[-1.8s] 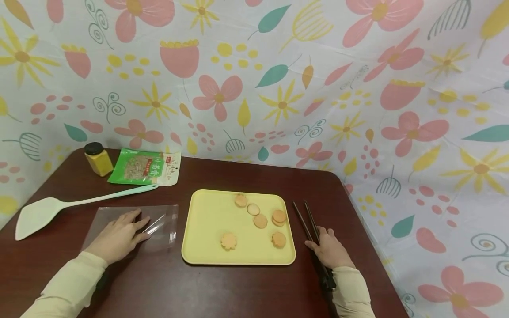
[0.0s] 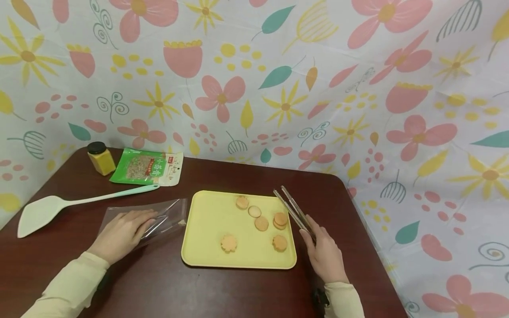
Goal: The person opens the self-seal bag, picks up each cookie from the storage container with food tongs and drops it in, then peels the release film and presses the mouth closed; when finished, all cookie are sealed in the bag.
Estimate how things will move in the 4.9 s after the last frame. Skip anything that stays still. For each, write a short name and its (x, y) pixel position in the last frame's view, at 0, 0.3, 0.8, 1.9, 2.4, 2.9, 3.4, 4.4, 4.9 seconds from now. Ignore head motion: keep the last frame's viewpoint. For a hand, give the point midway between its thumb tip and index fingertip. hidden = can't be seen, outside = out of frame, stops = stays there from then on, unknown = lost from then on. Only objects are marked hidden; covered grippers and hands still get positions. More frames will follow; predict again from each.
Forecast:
metal food tongs: (296, 215) (289, 217) (280, 224) (272, 222) (271, 222) (271, 221) (240, 222) (193, 221) (190, 223)
flower-shaped cookie: (243, 202) (243, 202) (243, 202) (243, 202) (243, 202) (241, 201) (203, 207) hidden hidden
right hand: (312, 224) (307, 228) (299, 233) (289, 230) (289, 229) (288, 229) (263, 231) (211, 224) (206, 225)

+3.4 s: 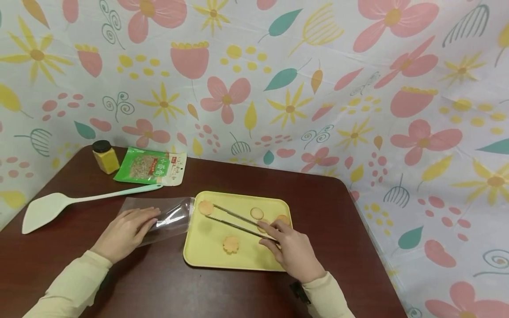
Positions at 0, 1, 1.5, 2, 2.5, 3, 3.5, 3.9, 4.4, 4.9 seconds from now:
metal food tongs: (243, 223) (196, 221) (192, 223) (189, 221) (200, 225) (251, 223) (276, 223) (280, 226) (273, 235) (269, 239)
flower-shaped cookie: (206, 208) hidden hidden hidden hidden hidden hidden (148, 212) stops
right hand: (266, 233) (214, 224) (208, 225) (204, 223) (215, 228) (274, 231) (296, 233) (301, 236) (295, 243) (290, 248)

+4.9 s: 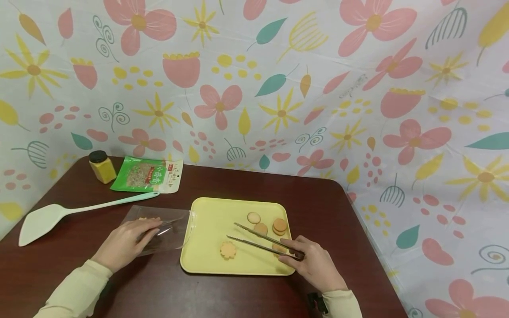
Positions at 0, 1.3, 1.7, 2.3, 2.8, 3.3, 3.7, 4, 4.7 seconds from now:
metal food tongs: (266, 243) (261, 253) (261, 256) (261, 255) (262, 256) (261, 256) (261, 255) (259, 249) (249, 245)
flower-shaped cookie: (227, 250) (227, 250) (228, 249) (228, 249) (228, 249) (228, 249) (227, 248) (226, 242) (216, 236)
right hand: (287, 251) (283, 260) (284, 261) (285, 261) (285, 262) (284, 262) (284, 260) (282, 257) (271, 251)

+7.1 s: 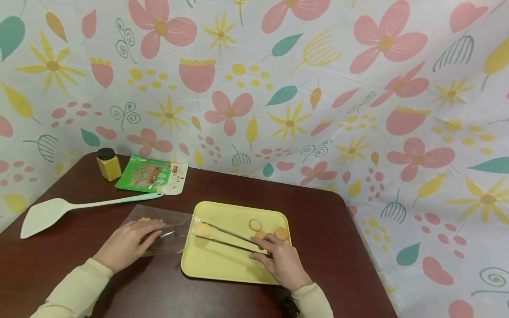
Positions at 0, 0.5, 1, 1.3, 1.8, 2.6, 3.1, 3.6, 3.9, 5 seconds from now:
metal food tongs: (235, 240) (236, 239) (230, 239) (225, 241) (219, 239) (207, 236) (200, 238) (196, 238) (195, 238) (203, 237)
flower-shaped cookie: (202, 230) (202, 228) (197, 230) (192, 232) (185, 231) (173, 230) (166, 232) (161, 234) (160, 235) (157, 241)
right hand: (258, 249) (259, 247) (253, 247) (248, 248) (241, 246) (230, 242) (222, 242) (216, 242) (215, 242) (222, 242)

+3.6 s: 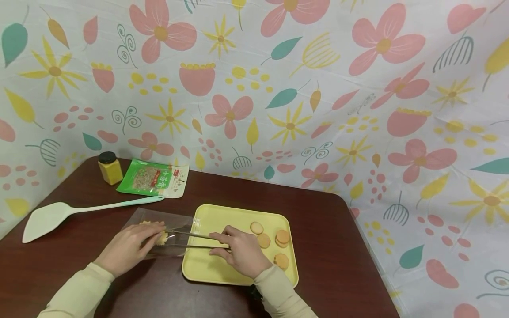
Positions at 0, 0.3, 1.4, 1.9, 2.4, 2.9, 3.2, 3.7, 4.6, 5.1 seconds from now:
metal food tongs: (196, 241) (196, 241) (204, 240) (218, 244) (242, 240) (267, 239) (278, 241) (288, 243) stops
right hand: (217, 245) (216, 245) (223, 245) (237, 249) (266, 248) (289, 248) (298, 251) (309, 253) (307, 251) (305, 250)

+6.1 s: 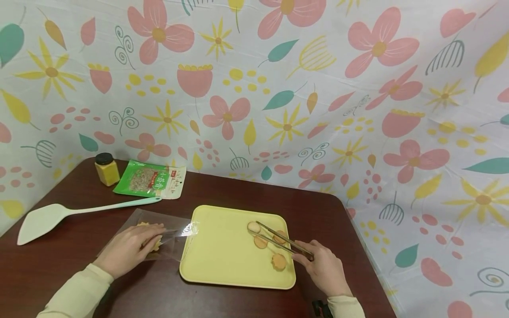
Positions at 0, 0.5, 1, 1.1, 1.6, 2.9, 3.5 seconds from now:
metal food tongs: (282, 241) (281, 241) (277, 239) (276, 239) (273, 238) (248, 244) (239, 247)
pale round cookie: (254, 227) (253, 226) (248, 224) (247, 223) (243, 223) (216, 232) (206, 236)
right hand: (301, 249) (301, 249) (297, 247) (296, 247) (293, 247) (270, 251) (262, 254)

